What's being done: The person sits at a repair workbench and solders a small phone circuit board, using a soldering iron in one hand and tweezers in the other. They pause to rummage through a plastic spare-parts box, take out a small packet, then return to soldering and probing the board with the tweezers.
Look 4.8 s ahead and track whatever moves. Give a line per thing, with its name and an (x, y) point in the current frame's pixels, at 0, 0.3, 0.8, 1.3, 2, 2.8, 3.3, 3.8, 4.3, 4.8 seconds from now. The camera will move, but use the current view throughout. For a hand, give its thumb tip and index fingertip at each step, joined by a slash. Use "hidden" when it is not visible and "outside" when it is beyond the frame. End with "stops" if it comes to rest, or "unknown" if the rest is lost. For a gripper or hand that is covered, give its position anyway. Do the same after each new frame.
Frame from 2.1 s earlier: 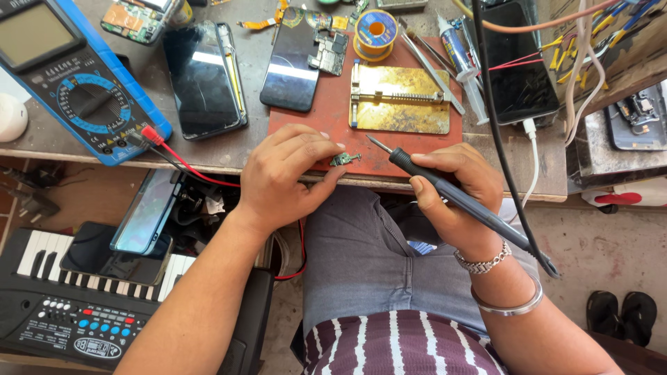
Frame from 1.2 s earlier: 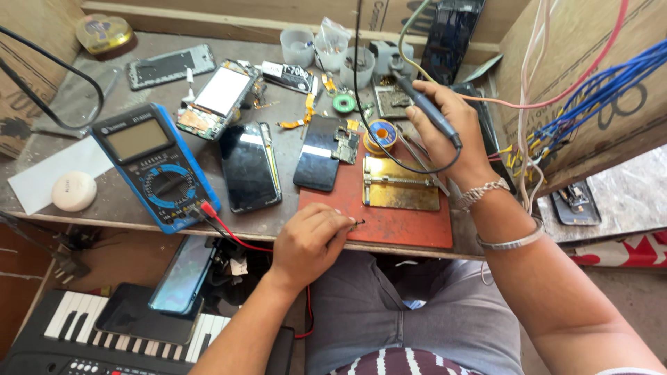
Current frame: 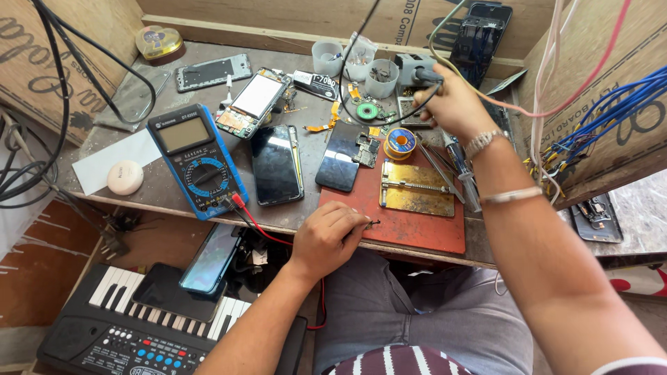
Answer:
small phone circuit board: (371, 223) (369, 223) (363, 224) (346, 215) stops
left hand: (361, 223)/(362, 220) (362, 224)/(361, 220) (355, 222)/(354, 217) (343, 211)/(344, 206) (249, 281)/(249, 276) outside outside unknown
right hand: (405, 88)/(423, 51) (431, 150)/(440, 115) (406, 224)/(401, 213) (393, 223)/(388, 213) (382, 200)/(380, 196) (383, 194)/(381, 189) stops

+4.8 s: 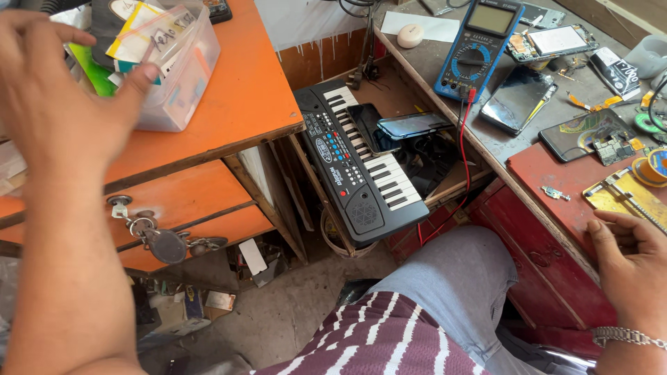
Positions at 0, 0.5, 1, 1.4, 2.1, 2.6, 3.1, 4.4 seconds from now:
clear plastic spare-parts box: (151, 68) (147, 66) (287, 77) (505, 208) (596, 296) (643, 299) (642, 300) (636, 300)
clear zip bag with handwriting: (165, 33) (167, 33) (297, 54) (519, 228) (597, 329) (638, 331) (634, 344) (632, 317)
yellow-edged parts packet: (133, 31) (133, 30) (258, 30) (510, 196) (621, 309) outside (662, 325) (651, 326)
black and silver spare-parts pouch: (113, 21) (109, 26) (336, 105) (526, 171) (652, 292) outside outside outside
left hand: (129, 94)/(81, 72) (167, 124)/(122, 114) (250, 161)/(246, 147) (428, 262)/(419, 224) (495, 292)/(519, 260) (532, 293)/(592, 229) (528, 297)/(549, 262) (522, 290)/(545, 257)
right hand: (592, 225)/(595, 221) (595, 227)/(600, 223) (598, 228)/(601, 221) (628, 231)/(621, 229) outside outside outside (580, 313)/(590, 293)

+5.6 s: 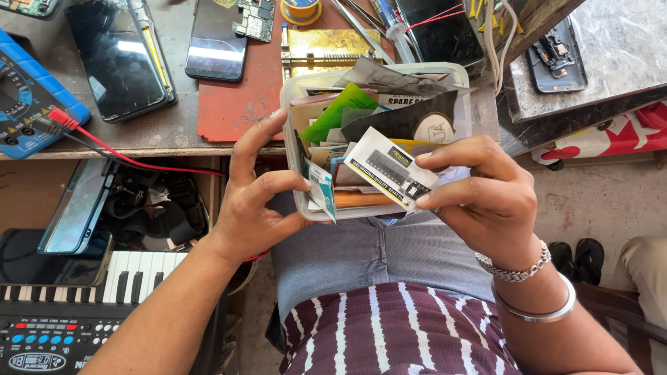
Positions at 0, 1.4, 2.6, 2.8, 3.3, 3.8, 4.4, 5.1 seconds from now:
yellow-edged parts packet: (415, 148) (404, 149) (404, 155) (406, 159) (406, 157) (404, 162) (408, 153) (383, 144)
black and silver spare-parts pouch: (406, 121) (404, 119) (403, 127) (404, 130) (405, 131) (403, 135) (402, 125) (406, 125)
left hand: (326, 214)/(304, 185) (326, 211)/(303, 184) (319, 205)/(297, 182) (321, 205)/(301, 179) (321, 207)/(300, 176) (319, 204)/(297, 179) (323, 211)/(298, 177) (316, 204)/(304, 178)
right hand: (421, 200)/(421, 197) (407, 184)/(411, 174) (341, 246)/(322, 219) (346, 244)/(332, 230) (356, 234)/(348, 225) (350, 263)/(340, 248) (323, 218)/(315, 192) (377, 179)/(367, 171)

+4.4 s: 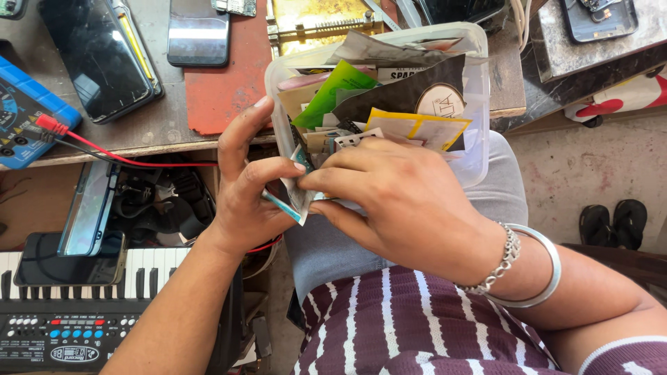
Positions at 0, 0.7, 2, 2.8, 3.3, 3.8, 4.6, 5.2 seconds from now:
red-edged parts packet: hidden hidden hidden (372, 154) (373, 153) (377, 155) (387, 124) (377, 156)
yellow-edged parts packet: (417, 128) (387, 120) (430, 119) (417, 132) (410, 125) (402, 126) (414, 91) (398, 135)
black and silver spare-parts pouch: (409, 97) (412, 96) (417, 97) (420, 104) (418, 98) (412, 98) (423, 74) (417, 108)
left hand: (328, 197)/(296, 164) (320, 190)/(302, 166) (322, 191)/(304, 167) (322, 191)/(304, 168) stops
right hand: (322, 210)/(311, 183) (379, 162)/(367, 155) (398, 188)/(377, 174) (415, 174)/(410, 157) (427, 167)/(413, 144) (414, 162)/(413, 146) (437, 109)/(450, 104) (447, 151)/(445, 143)

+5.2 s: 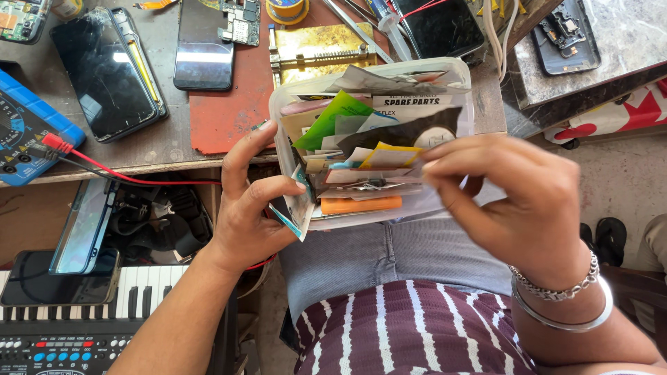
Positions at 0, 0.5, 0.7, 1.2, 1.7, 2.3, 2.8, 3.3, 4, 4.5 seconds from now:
yellow-edged parts packet: (391, 157) (399, 150) (400, 151) (396, 157) (376, 200) (376, 204) (384, 183) (372, 223) hidden hidden
black and silver spare-parts pouch: (406, 132) (379, 116) (380, 116) (397, 130) (399, 141) (399, 149) (403, 143) (377, 200) (378, 201) (376, 185)
right hand: (436, 173)/(434, 165) (443, 142)/(424, 116) (444, 138)/(431, 120) (427, 167)/(428, 149) (418, 191)/(411, 174) (405, 196)/(402, 175) (423, 165)/(448, 142) (405, 230)/(403, 211) (403, 258)/(404, 204) (414, 189)/(390, 170)

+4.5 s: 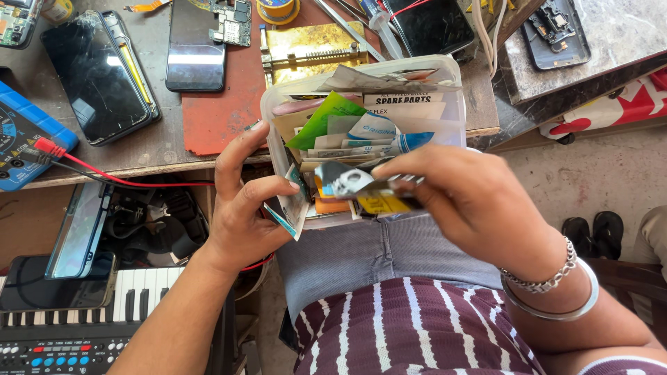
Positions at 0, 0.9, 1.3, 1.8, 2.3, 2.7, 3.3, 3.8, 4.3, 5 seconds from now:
black and silver spare-parts pouch: (370, 182) (376, 219) (382, 218) (378, 230) (379, 238) (380, 233) (381, 235) (377, 233) (373, 234) (380, 225)
tan packet with blue label: hidden (354, 177) (351, 175) (347, 188) (352, 191) (354, 189) (348, 197) (344, 196) hidden hidden
white packet with red and blue circles: hidden hidden (334, 156) (336, 170) (337, 172) (338, 173) (339, 176) (337, 175) (336, 184) (342, 178)
right hand: (408, 186)/(384, 167) (401, 198)/(387, 183) (390, 180)/(360, 146) (383, 207)/(370, 195) (385, 215)/(382, 202) (390, 208)/(387, 195) (370, 211)/(364, 190) (366, 210)/(363, 191) (367, 213)/(372, 201) (354, 168)/(363, 159)

